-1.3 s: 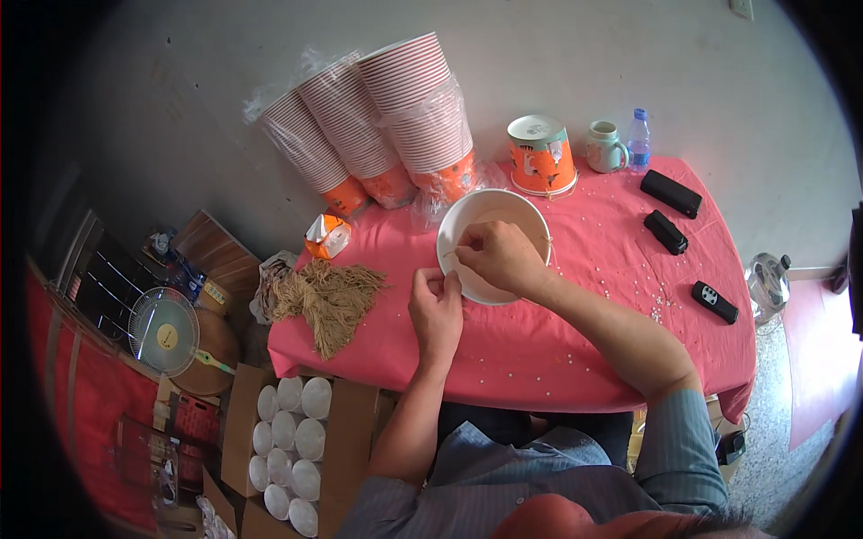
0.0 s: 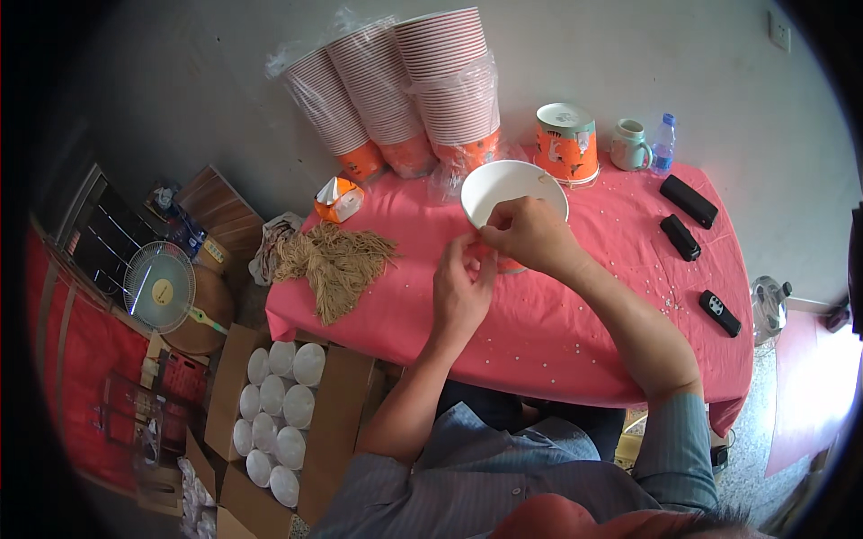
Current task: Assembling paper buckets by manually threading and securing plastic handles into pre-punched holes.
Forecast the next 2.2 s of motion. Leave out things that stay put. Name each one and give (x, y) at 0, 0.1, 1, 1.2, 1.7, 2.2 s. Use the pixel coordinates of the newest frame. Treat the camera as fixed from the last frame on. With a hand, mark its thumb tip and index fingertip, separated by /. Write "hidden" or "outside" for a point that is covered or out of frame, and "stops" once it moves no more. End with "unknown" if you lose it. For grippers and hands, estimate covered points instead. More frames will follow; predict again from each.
orange paper bucket with white interior: (514, 213) (514, 212) (502, 218) (504, 230) (510, 244) (519, 247)
thin tan cord handle: (479, 236) (478, 236) (457, 235) (466, 243) (454, 235) (470, 237)
left hand: (491, 252)/(479, 240) (483, 250)/(477, 242) (424, 225)/(431, 228) (440, 226)/(449, 230) (457, 236)/(455, 237) (473, 242)/(481, 239)
right hand: (489, 232)/(499, 237) (490, 233)/(499, 236) (503, 255)/(503, 243) (499, 261)/(506, 250) (483, 247)/(475, 238) (473, 230)/(474, 241)

